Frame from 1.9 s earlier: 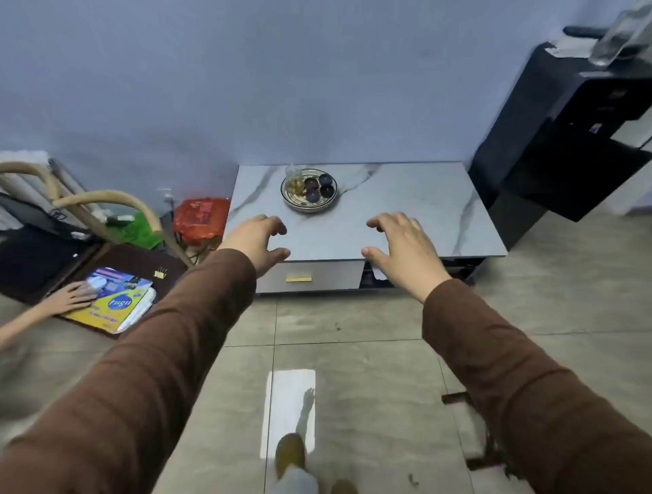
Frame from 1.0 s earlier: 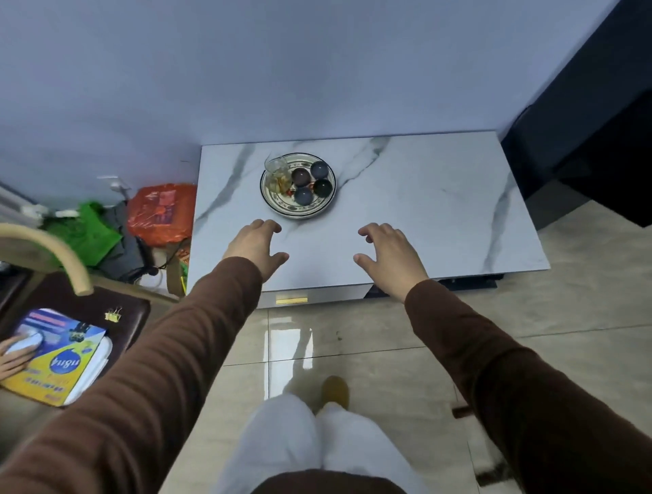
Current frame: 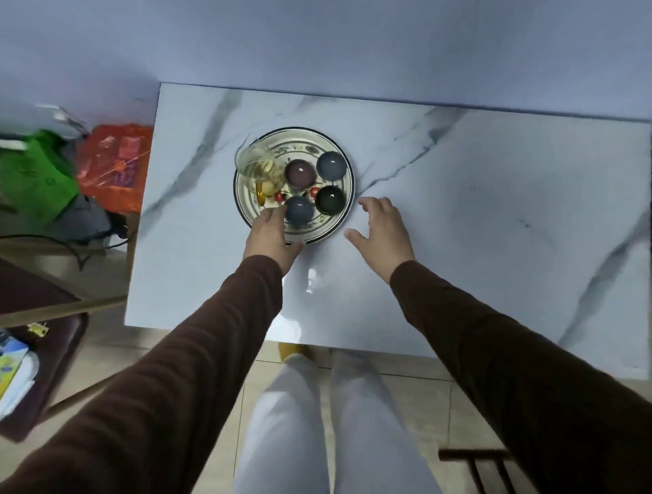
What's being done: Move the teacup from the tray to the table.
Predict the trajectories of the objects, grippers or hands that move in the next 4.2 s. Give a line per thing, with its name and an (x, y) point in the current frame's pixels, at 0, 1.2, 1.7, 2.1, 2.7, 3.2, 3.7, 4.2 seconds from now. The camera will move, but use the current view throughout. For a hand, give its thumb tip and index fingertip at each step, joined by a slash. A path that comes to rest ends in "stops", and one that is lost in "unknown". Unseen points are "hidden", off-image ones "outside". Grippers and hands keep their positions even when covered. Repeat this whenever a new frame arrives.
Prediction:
gray teacup: (298, 211) (342, 212) (459, 262) (520, 244) (555, 218) (536, 218) stops
dark green teacup: (330, 200) (384, 211) (517, 264) (583, 248) (603, 217) (580, 218) stops
left hand: (301, 241)/(283, 207) (351, 229)/(335, 196) (467, 281)/(456, 249) (525, 263)/(519, 232) (557, 234)/(555, 207) (537, 234)/(538, 205) (534, 239)/(536, 202) (487, 273)/(483, 239)
right hand: (347, 230)/(361, 202) (373, 225)/(393, 201) (505, 278)/(528, 257) (570, 259)/(592, 241) (595, 229)/(612, 209) (575, 230)/(590, 209) (574, 238)/(598, 210) (554, 267)/(561, 249)

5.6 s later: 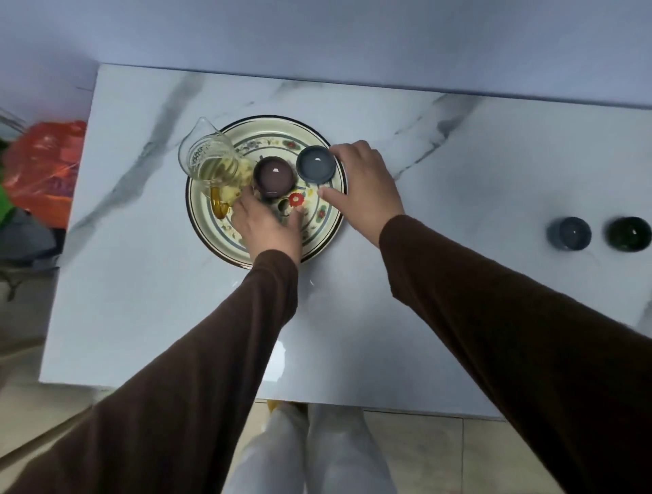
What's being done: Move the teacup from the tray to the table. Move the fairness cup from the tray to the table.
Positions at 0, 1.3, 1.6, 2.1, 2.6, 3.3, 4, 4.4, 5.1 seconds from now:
reddish-brown teacup: (274, 176) (276, 176) (290, 180) (441, 265) (568, 326) (585, 299) (572, 297) stops
blue teacup: (316, 165) (338, 159) (358, 176) (509, 287) (636, 341) (648, 299) (629, 294) stops
left hand: (299, 205)/(246, 184) (297, 177)/(251, 180) (306, 190)/(261, 169) (449, 293)/(429, 243) (574, 356)/(566, 308) (593, 321)/(583, 282) (576, 319)/(572, 281) (572, 328)/(572, 282) (402, 338)/(396, 296)
right hand: (324, 189)/(334, 152) (325, 178)/(342, 140) (342, 195)/(364, 158) (488, 307)/(523, 269) (617, 359)/outside (636, 316)/outside (616, 311)/(642, 282) (651, 320)/outside (462, 328)/(464, 305)

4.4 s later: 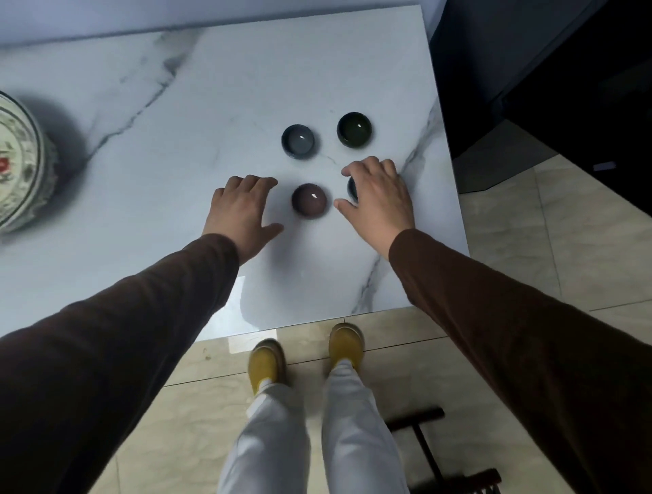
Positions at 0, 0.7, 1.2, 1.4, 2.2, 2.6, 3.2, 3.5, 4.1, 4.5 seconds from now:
glass fairness cup: outside outside outside outside outside outside (195, 292) (278, 252) (386, 184) (368, 135)
left hand: (280, 225)/(272, 182) (70, 267)/(64, 228) outside outside outside outside (160, 315)/(164, 265) (233, 285)/(236, 237) (321, 228)/(314, 182) (311, 184)/(293, 145)
right hand: (338, 199)/(347, 173) (107, 241)/(121, 220) outside outside outside outside (203, 333)/(195, 351) (290, 289)/(283, 307) (414, 209)/(406, 227) (405, 138)/(403, 164)

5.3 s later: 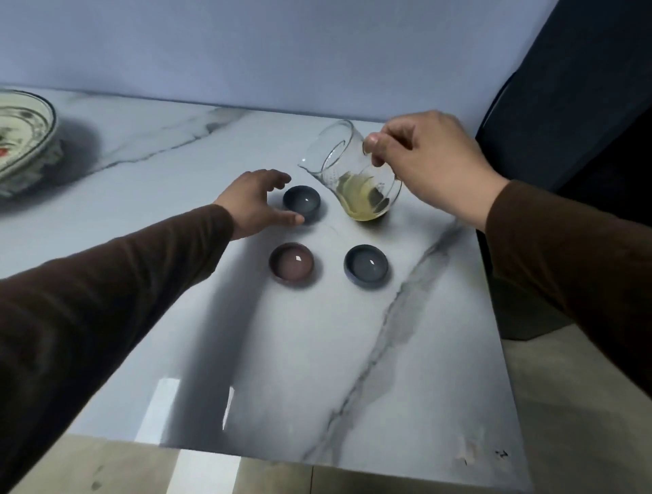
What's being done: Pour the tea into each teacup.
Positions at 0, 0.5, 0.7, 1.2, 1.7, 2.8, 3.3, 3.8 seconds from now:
glass fairness cup: (352, 173) (354, 184) (353, 184) (347, 171) (344, 165) (343, 160) (354, 172) (341, 211)
left hand: (302, 219)/(289, 177) (306, 222)/(296, 181) (309, 221)/(297, 184) (306, 218)/(298, 189) (306, 219)/(297, 187) (305, 218)/(297, 186) (308, 219)/(294, 181) (293, 274)/(278, 225)
right hand: (370, 133)/(379, 161) (351, 140)/(369, 160) (346, 141)/(363, 160) (329, 130)/(350, 143) (314, 126)/(341, 136) (306, 119)/(339, 128) (359, 123)/(376, 154) (341, 165)/(357, 185)

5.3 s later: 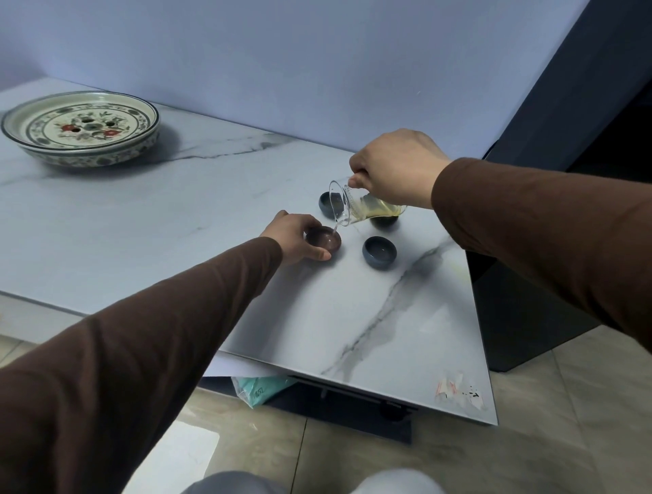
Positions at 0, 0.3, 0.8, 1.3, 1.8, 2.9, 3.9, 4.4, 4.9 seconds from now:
glass fairness cup: (365, 203) (366, 200) (376, 196) (404, 195) (437, 189) (419, 179) (431, 187) (438, 198) (418, 230)
left hand: (329, 255)/(322, 227) (329, 254)/(322, 227) (330, 255)/(322, 227) (338, 244)/(324, 202) (388, 219)/(377, 188) (390, 223)/(381, 200) (389, 221)/(380, 204) (383, 228)/(374, 205) (385, 268)/(371, 231)
right hand: (348, 174)/(372, 178) (350, 169)/(372, 173) (361, 164)/(381, 172) (422, 160)/(423, 185) (439, 161)/(446, 172) (408, 160)/(424, 159) (429, 159)/(440, 170) (448, 165)/(452, 183) (419, 206)/(432, 212)

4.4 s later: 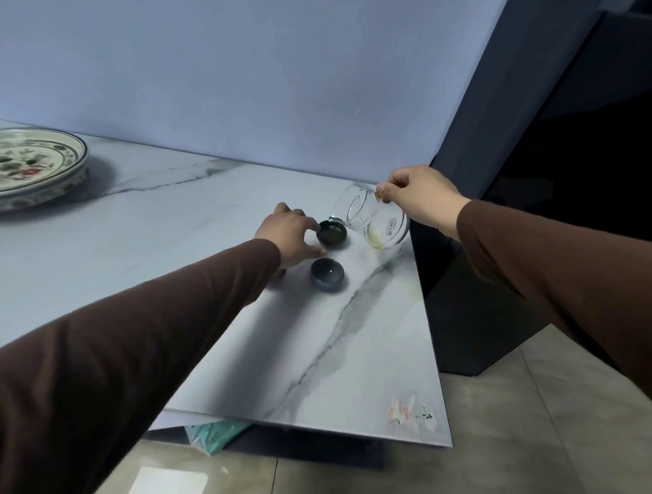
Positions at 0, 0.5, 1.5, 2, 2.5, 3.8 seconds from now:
glass fairness cup: (373, 217) (355, 251) (337, 242) (341, 236) (343, 235) (370, 243)
left hand: (326, 249)/(318, 227) (331, 291)/(318, 253) (331, 287)/(322, 262) (331, 289)/(318, 265) (331, 288)/(322, 259) (318, 269)/(313, 243)
right hand: (378, 184)/(384, 201) (352, 227)/(367, 232) (342, 245)/(354, 242) (353, 246)/(360, 248) (352, 247)/(361, 247) (386, 212)/(387, 235)

